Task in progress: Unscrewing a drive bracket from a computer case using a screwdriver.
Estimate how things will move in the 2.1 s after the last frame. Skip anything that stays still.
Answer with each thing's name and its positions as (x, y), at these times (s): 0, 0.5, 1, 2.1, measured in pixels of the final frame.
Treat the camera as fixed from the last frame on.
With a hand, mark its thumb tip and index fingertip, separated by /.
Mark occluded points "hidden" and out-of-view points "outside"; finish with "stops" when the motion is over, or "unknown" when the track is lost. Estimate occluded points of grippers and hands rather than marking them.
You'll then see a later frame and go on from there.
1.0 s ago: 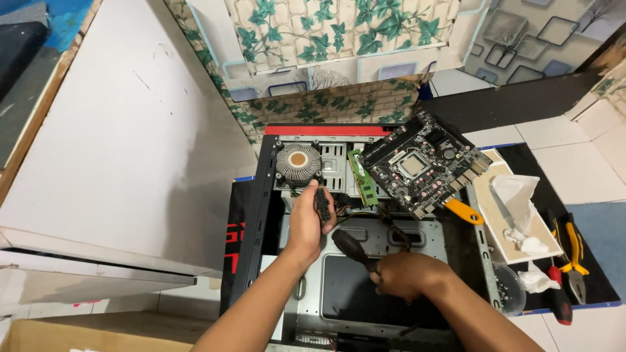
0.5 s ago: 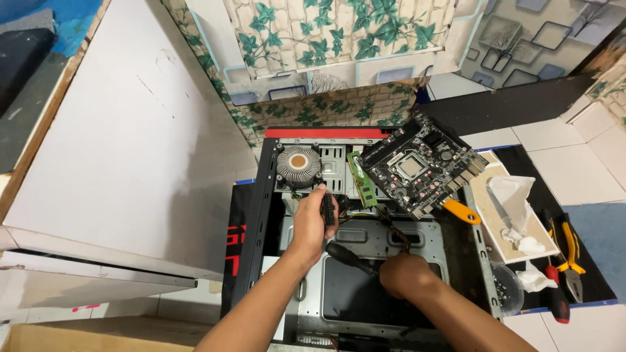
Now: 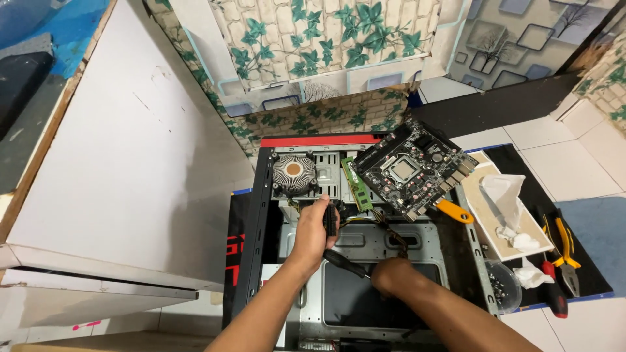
right hand: (386, 282)/(388, 280) (380, 286)/(383, 282) (380, 294)/(384, 288) (371, 301)/(378, 289)

